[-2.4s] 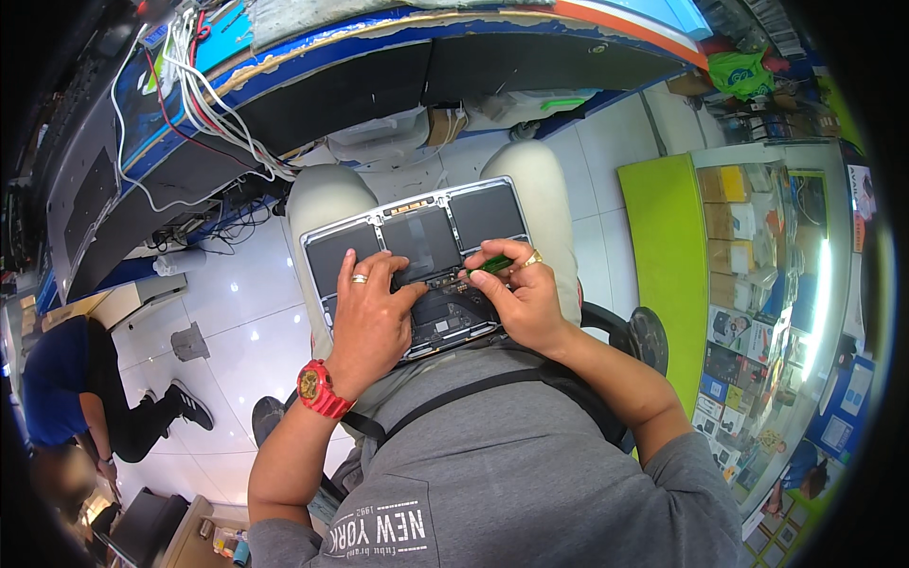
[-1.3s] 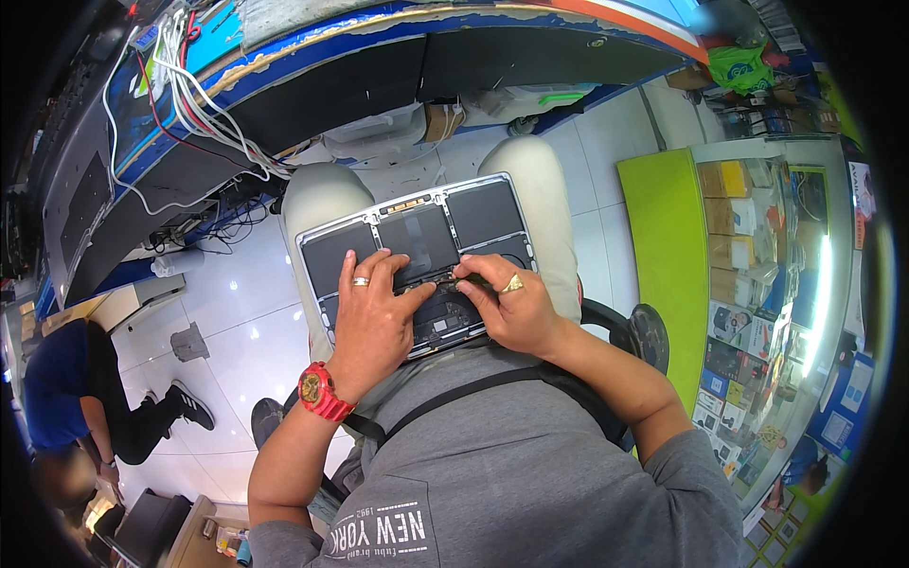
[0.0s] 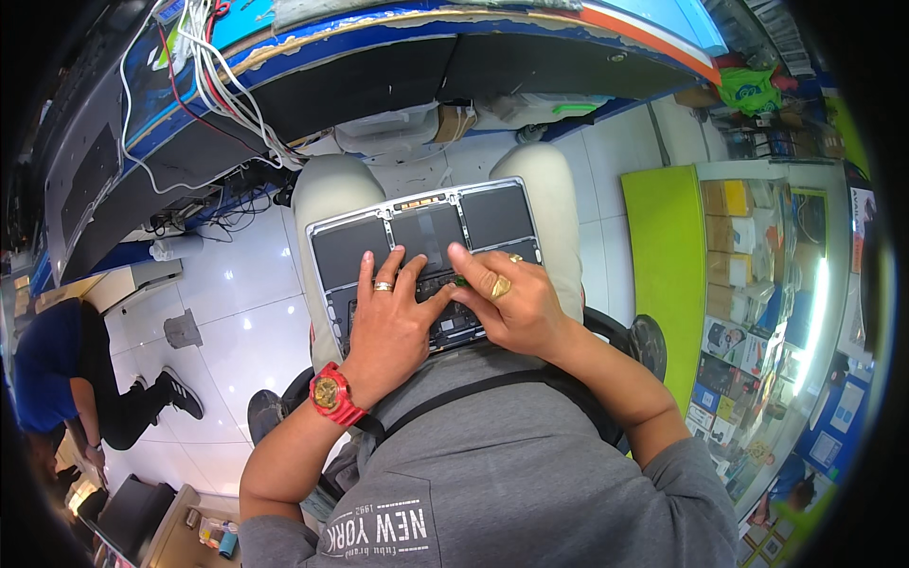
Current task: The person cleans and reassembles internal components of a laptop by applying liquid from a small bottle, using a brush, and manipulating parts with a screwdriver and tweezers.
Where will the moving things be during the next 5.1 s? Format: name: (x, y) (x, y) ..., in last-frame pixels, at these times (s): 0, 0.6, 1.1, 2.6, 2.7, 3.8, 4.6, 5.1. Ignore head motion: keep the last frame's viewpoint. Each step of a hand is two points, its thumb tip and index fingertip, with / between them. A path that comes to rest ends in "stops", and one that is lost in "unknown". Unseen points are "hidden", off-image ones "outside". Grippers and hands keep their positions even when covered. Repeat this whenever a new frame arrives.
green precision screwdriver: (460, 281) (458, 277) (457, 278) (459, 278) (459, 278) (476, 268) (463, 275) (454, 280)
right hand: (456, 296)/(444, 245) (452, 286)/(446, 238) (461, 289)/(442, 251) (459, 292)/(444, 247) (459, 293)/(444, 248) (469, 279)/(467, 232) (452, 296)/(431, 259) (451, 292)/(437, 253)

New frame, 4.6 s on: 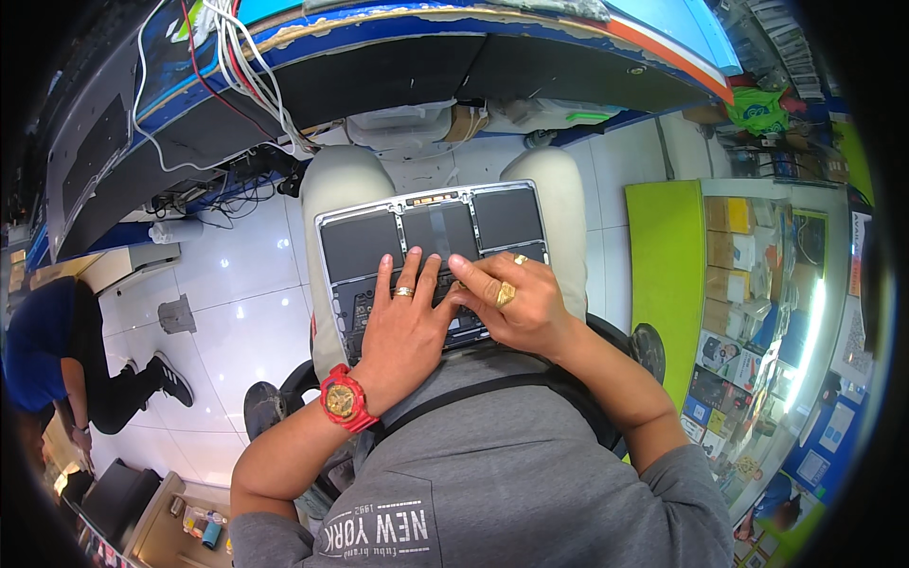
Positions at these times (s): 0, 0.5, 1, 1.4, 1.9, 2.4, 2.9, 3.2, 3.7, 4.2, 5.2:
left hand: (437, 314)/(452, 286) (439, 315)/(453, 285) (438, 315)/(454, 285) (438, 315)/(454, 285) (437, 315)/(455, 284) (436, 315)/(454, 284) (430, 315)/(453, 284) (434, 315)/(452, 285) (426, 292)/(425, 281) (421, 292)/(417, 286) (435, 290)/(431, 283)
right hand: (462, 296)/(446, 257) (462, 291)/(452, 250) (464, 291)/(454, 247) (464, 290)/(454, 242) (464, 291)/(454, 248) (468, 290)/(453, 251) (476, 289)/(451, 263) (471, 300)/(450, 269) outside (467, 284)/(468, 274) (461, 288)/(453, 276)

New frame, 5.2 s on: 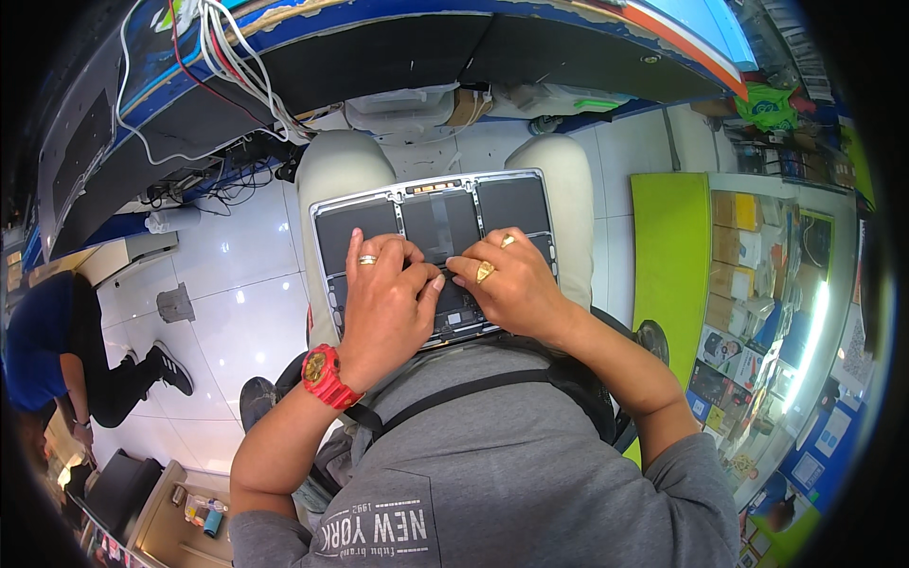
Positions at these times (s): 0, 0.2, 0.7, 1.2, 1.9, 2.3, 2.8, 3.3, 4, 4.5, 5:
left hand: (435, 283)/(431, 275) (434, 282)/(430, 273) (435, 284)/(431, 274) (432, 284)/(428, 276) (432, 288)/(429, 276) (431, 285)/(429, 275) (435, 286)/(429, 276) (424, 282)/(422, 271) (425, 283)/(423, 270) (428, 284)/(427, 272) (428, 301)/(431, 283)

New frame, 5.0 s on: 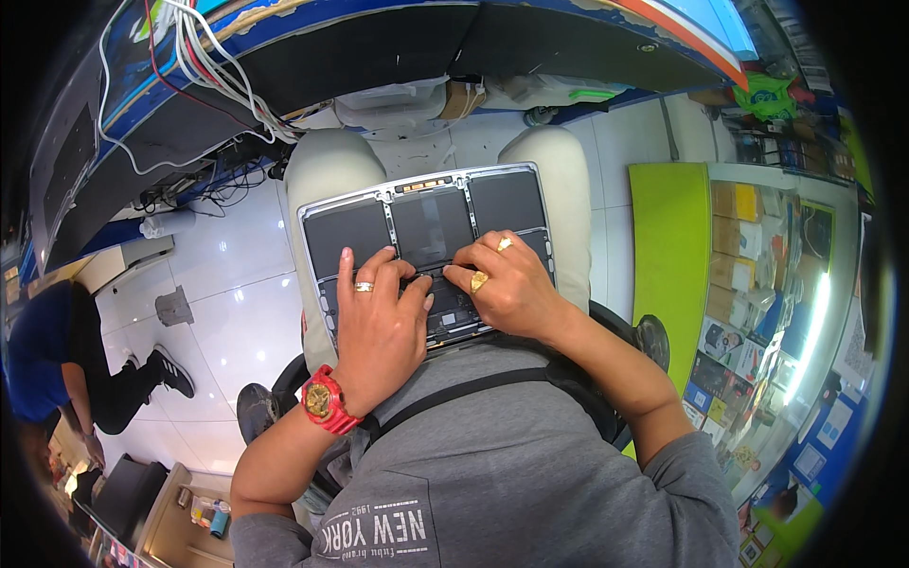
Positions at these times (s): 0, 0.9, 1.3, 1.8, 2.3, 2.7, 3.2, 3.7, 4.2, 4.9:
left hand: (422, 301)/(425, 283) (427, 310)/(429, 278) (432, 315)/(431, 280) stops
right hand: (469, 282)/(449, 270) (466, 282)/(449, 272) (465, 282)/(447, 271) (456, 283)/(446, 269) (457, 282)/(445, 269) (458, 279)/(445, 268) (456, 278)/(446, 270) (452, 276)/(444, 272) (461, 283)/(446, 273) (467, 284)/(447, 274)

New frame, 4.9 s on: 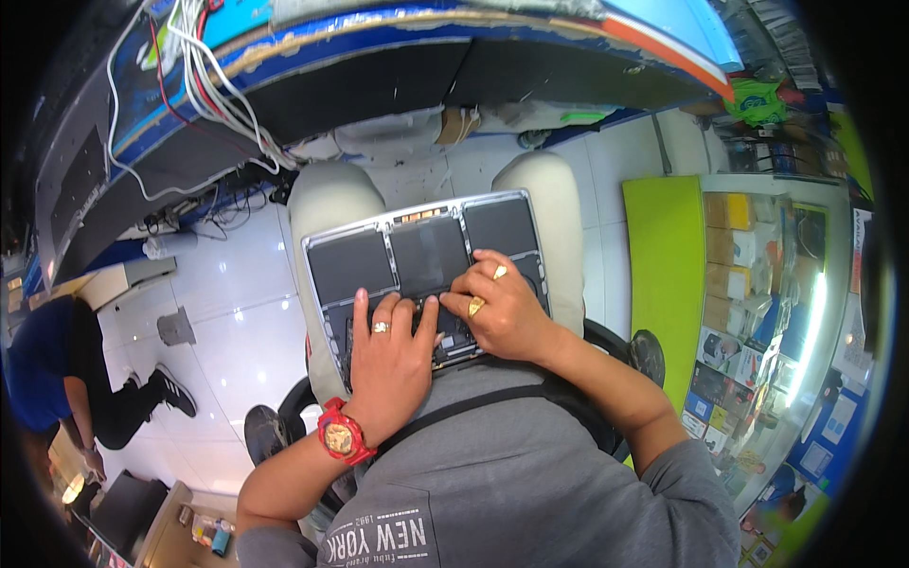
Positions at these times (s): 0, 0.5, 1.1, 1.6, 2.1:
curved metal tweezers: hidden outside (482, 141) (461, 281) (454, 288)
right hand: (465, 307)/(445, 298) outside outside (484, 275)/(482, 271) (472, 285)/(475, 281)

